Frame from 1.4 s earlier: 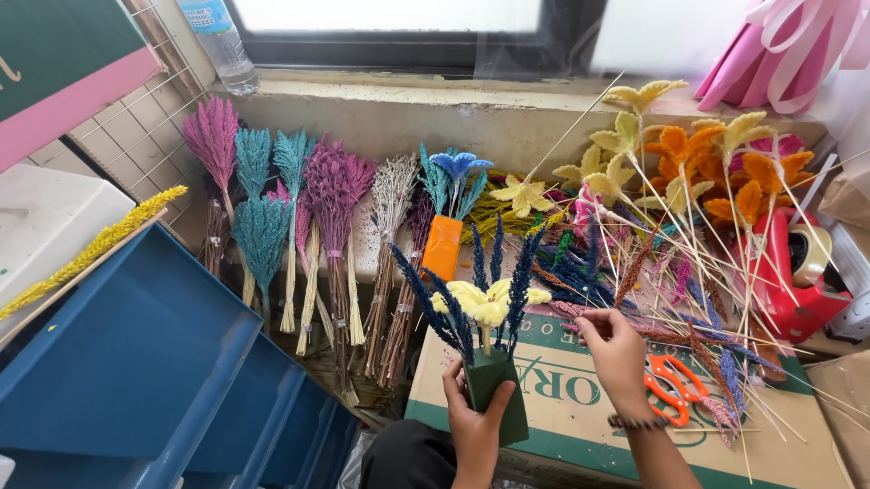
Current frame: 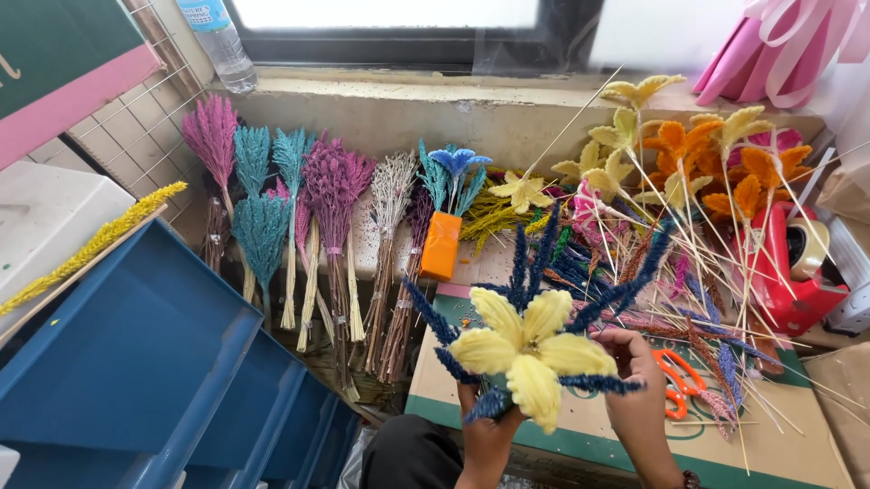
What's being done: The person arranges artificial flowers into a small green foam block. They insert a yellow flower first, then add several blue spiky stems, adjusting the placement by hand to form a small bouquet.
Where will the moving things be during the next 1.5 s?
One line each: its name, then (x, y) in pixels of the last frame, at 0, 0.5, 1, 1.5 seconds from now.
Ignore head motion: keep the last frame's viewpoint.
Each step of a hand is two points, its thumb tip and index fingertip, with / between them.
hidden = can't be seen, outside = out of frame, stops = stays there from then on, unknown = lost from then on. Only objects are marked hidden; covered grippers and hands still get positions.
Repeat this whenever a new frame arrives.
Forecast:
green foam block bouquet with yellow flower and blue spiky stems: (506, 374) (514, 359) (536, 369) (530, 396)
left hand: (523, 393)/(480, 363) (517, 389)/(506, 359) (515, 389)/(537, 378) (508, 413)/(538, 391)
right hand: (592, 355)/(595, 340) (587, 341)/(596, 317) (547, 361)/(544, 360) (556, 382)/(550, 375)

